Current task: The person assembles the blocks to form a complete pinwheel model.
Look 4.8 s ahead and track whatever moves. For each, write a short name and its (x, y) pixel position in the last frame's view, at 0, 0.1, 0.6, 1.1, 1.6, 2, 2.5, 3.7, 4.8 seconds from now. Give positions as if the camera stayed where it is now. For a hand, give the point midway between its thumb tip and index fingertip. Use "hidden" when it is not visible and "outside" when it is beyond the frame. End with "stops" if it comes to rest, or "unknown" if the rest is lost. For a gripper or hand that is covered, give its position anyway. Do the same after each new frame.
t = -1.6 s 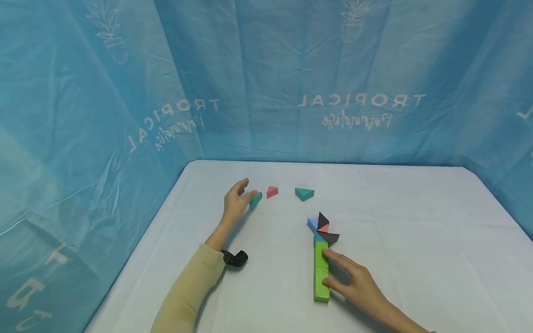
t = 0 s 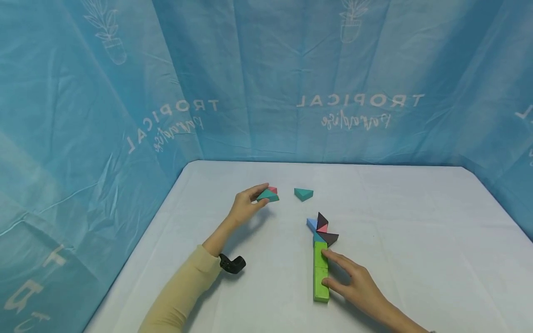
teal triangular block: (267, 195) (276, 199) (296, 211) (295, 223) (305, 225) stops
pink triangular block: (273, 190) (273, 190) (273, 190) (273, 190) (273, 190) (273, 190) (273, 190) (269, 183) (310, 203)
left hand: (263, 192) (271, 195) (292, 208) (293, 220) (301, 221) (296, 207) (261, 184) (261, 183) (300, 204)

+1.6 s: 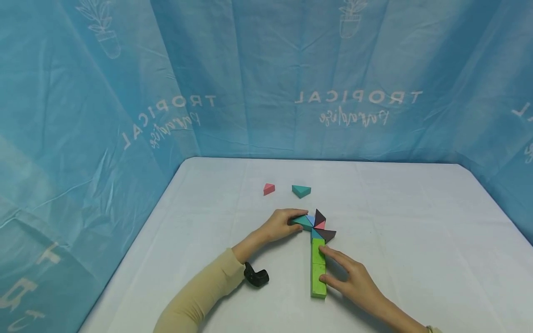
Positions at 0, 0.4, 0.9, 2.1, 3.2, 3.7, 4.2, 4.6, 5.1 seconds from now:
pink triangular block: (269, 189) (269, 189) (269, 189) (267, 180) (308, 201) (304, 220) (299, 234) (299, 235) (306, 229)
left hand: (299, 219) (294, 204) (259, 181) (259, 181) (298, 201) (295, 220) (291, 233) (291, 232) (298, 229)

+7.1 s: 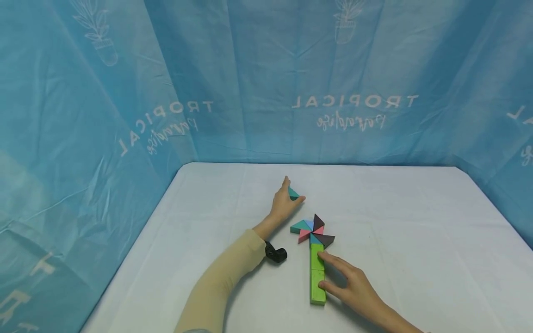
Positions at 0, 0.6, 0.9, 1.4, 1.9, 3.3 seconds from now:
teal triangular block: (293, 194) (292, 193) (291, 193) (289, 188) (293, 187) (300, 247)
left hand: (289, 186) (286, 192) (285, 193) (282, 188) (285, 187) (294, 247)

